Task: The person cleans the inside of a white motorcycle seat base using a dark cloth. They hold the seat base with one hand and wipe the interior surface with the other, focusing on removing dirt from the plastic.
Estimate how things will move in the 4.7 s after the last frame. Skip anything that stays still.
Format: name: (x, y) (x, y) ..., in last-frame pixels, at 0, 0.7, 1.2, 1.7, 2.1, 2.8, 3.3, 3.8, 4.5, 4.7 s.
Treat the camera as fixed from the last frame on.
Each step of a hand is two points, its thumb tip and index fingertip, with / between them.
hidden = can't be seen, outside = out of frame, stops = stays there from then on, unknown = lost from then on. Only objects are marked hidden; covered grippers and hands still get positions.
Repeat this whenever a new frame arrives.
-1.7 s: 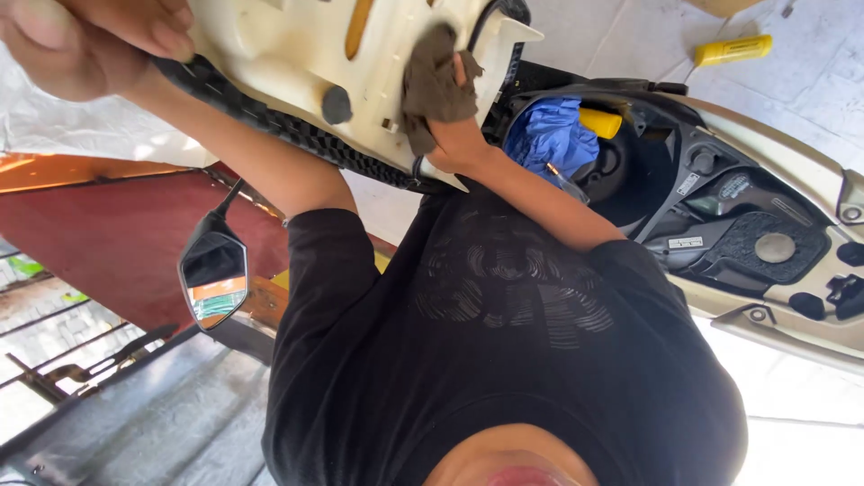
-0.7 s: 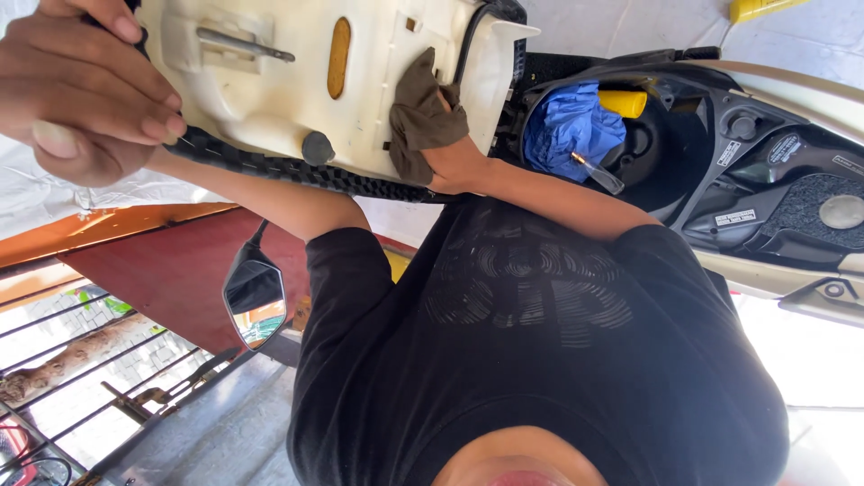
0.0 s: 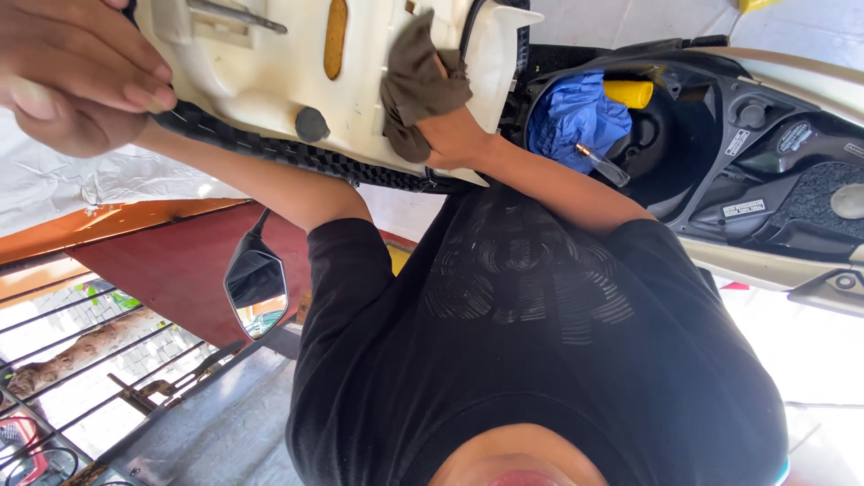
dark brown cloth: (420, 84) (416, 82) (441, 54) (466, 60) (437, 29) (423, 79) (419, 86) (417, 81) (430, 18) (428, 48)
motorcycle seat with white base: (328, 57) (336, 57) outside outside outside (319, 54) (311, 29) (324, 35) (317, 31) (327, 39)
left hand: (17, 90)/(123, 102) (20, 83)/(133, 99) (165, 53)/(145, 62) unknown
right hand: (397, 136)/(387, 95) (385, 131)/(383, 81) (426, 127)/(420, 91) (424, 114)/(428, 64) (403, 75)/(428, 25) (400, 138)/(415, 87) (397, 118)/(403, 52) (394, 123)/(390, 69) (397, 71)/(408, 24) (403, 91)/(408, 35)

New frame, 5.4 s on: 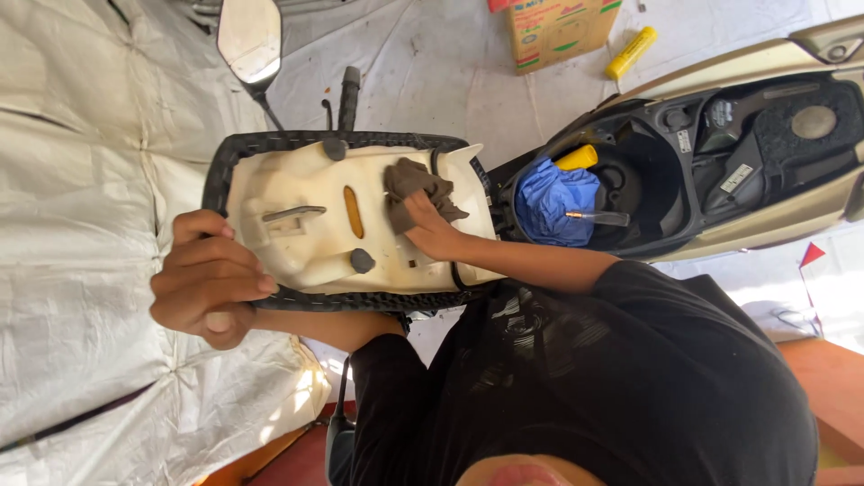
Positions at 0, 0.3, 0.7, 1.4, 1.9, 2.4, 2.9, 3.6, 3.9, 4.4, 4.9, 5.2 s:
dark brown cloth: (417, 192) (416, 185) (413, 194) (420, 226) (408, 215) (404, 201) (404, 212) (402, 214) (394, 221) (395, 235) (400, 231) (420, 253)
motorcycle seat with white base: (346, 219) (343, 223) (337, 225) (323, 230) (318, 231) (320, 230) (318, 230) (318, 242) (308, 227) (308, 239) (320, 241) (336, 250)
left hand: (218, 309)/(258, 279) (217, 315)/(256, 286) (201, 329)/(244, 292) (180, 349)/(223, 307) (173, 346)/(217, 305) (179, 343)/(223, 302) (177, 341)/(220, 298) (175, 354)/(224, 308) (199, 305)/(212, 306) (177, 339)/(211, 320) (163, 350)/(206, 311) (38, 331)/(82, 140)
right hand: (405, 227)/(397, 196) (414, 235)/(405, 206) (419, 245)/(402, 201) (429, 266)/(414, 231) (418, 256)/(400, 212) (410, 244)/(394, 194) (414, 245)/(392, 206) (419, 260)/(404, 228) (403, 260)/(384, 223) (393, 275)/(376, 238) (405, 281)/(392, 251) (418, 297)/(392, 260)

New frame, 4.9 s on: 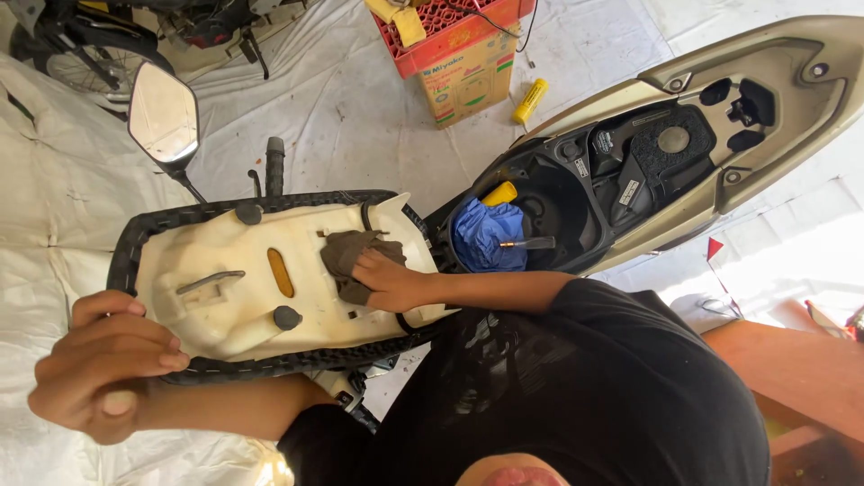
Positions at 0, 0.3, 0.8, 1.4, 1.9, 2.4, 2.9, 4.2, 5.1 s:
dark brown cloth: (356, 261) (378, 276) (364, 270) (347, 276) (353, 262) (357, 264) (355, 269) (376, 289) (374, 267)
motorcycle seat with white base: (273, 278) (291, 285) (291, 285) (270, 296) (262, 281) (249, 279) (253, 289) (275, 292) (280, 282)
left hand: (104, 403)/(153, 359) outside (1, 346)/(119, 216) (219, 379)/(212, 291) (200, 353)/(190, 274) (150, 366)/(160, 285) (136, 364)/(150, 295) (170, 358)/(191, 293) (171, 367)/(192, 320)
right hand: (369, 309)/(352, 281) (382, 320)/(351, 287) (377, 308)/(347, 276) (365, 317)/(330, 291) (359, 311)/(334, 283) (372, 317)/(332, 289) (364, 321)/(335, 292) (383, 339)/(355, 305) (376, 325)/(363, 293)

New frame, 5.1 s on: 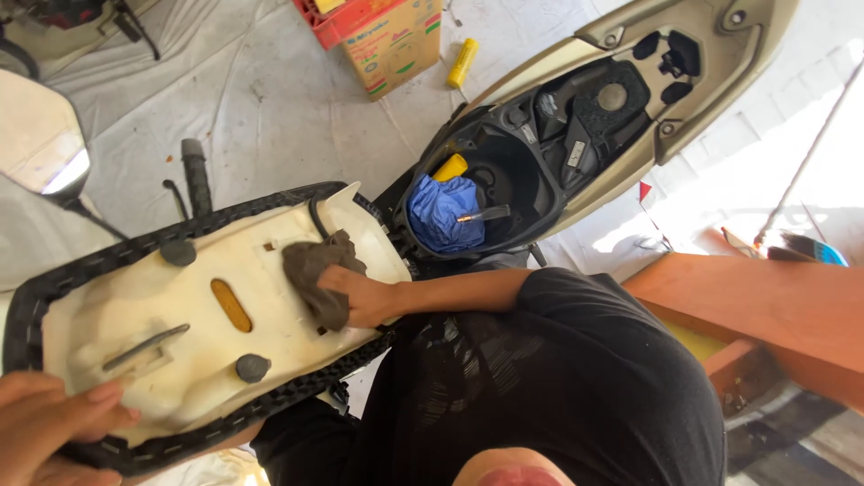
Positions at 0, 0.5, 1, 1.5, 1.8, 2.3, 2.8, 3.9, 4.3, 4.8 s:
dark brown cloth: (320, 277) (327, 296) (331, 308) (321, 301) (322, 301) (335, 297) (335, 288) (321, 290) (319, 298) (319, 261)
motorcycle seat with white base: (220, 311) (219, 321) (221, 324) (215, 327) (207, 315) (224, 327) (218, 329) (210, 350) (213, 344) (200, 328)
left hand: (106, 450)/(115, 394) (121, 452)/(81, 391) outside/(59, 399) (61, 485)/(30, 403) (89, 474)/(62, 393) outside/(94, 403) outside/(104, 409) outside/(47, 424) (64, 478)/(50, 402) (108, 411)/(102, 357)
right hand: (336, 337)/(315, 306) (334, 347)/(298, 310) (344, 356)/(316, 339) (340, 354)/(319, 331) (347, 350)/(305, 319) (350, 348)/(311, 318) (365, 334)/(335, 304) (336, 339)/(320, 314) (332, 346)/(328, 326) (342, 305)/(331, 282)

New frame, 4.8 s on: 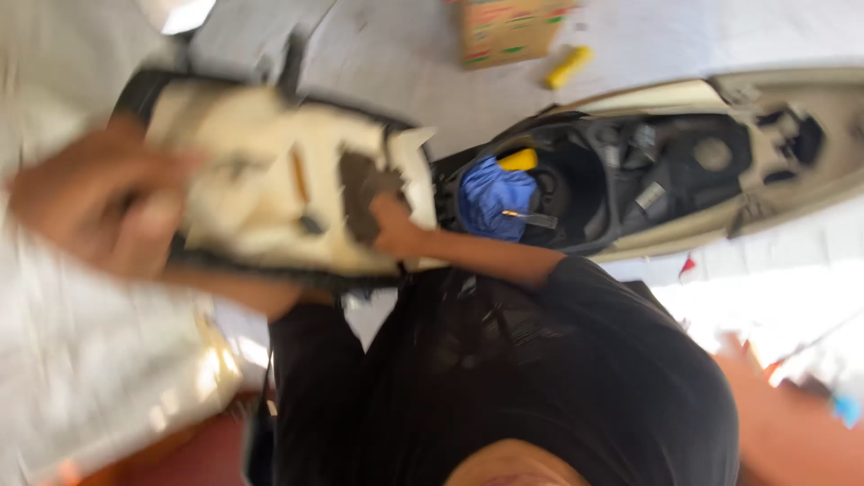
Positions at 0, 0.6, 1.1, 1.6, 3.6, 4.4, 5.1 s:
dark brown cloth: (367, 193) (382, 222) (364, 204) (365, 228) (370, 215) (354, 221) (340, 202)
motorcycle seat with white base: (283, 180) (271, 210) (262, 203) (265, 202) (291, 158) (256, 184) (256, 184)
left hand: (183, 216)/(191, 167) (190, 221)/(193, 189) (154, 245)/(159, 208) (142, 245)/(156, 231) (199, 235)/(210, 213) (294, 251)/(259, 228) (413, 321)/(403, 320)
right hand: (372, 243)/(370, 218) (389, 260)/(374, 236) (382, 254)/(374, 237) (377, 269)/(386, 257) (365, 261)/(350, 228) (373, 263)/(373, 250) (355, 249)/(353, 236)

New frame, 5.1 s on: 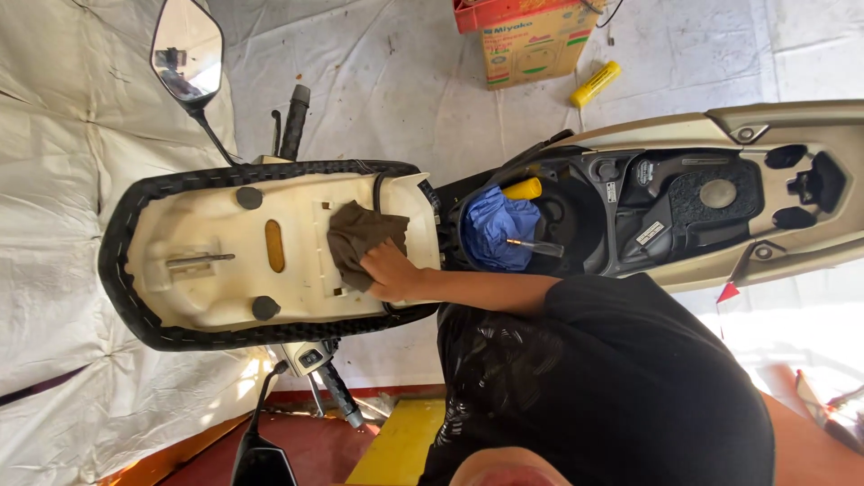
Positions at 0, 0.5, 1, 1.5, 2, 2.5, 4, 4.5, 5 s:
dark brown cloth: (362, 240) (371, 237) (374, 253) (370, 238) (355, 231) (362, 224) (379, 252) (371, 253) (361, 263)
motorcycle seat with white base: (270, 250) (270, 250) (270, 250) (270, 250) (270, 250) (270, 250) (310, 248) (307, 245) (306, 237)
left hand: (427, 353)/(417, 350) (403, 299)/(405, 312) (248, 368)/(243, 346) (153, 175)/(129, 150) (176, 128)/(159, 111) (190, 115)/(176, 81) (241, 245)/(239, 225) (212, 240)/(227, 240) (198, 240)/(219, 228)
right hand: (372, 287)/(372, 273) (378, 284)/(388, 266) (388, 289)/(359, 251) (385, 283)/(370, 254) (376, 269)/(374, 256) (350, 258)/(345, 228) (368, 296)/(350, 275) (364, 292)/(347, 263) (366, 322)/(337, 287)

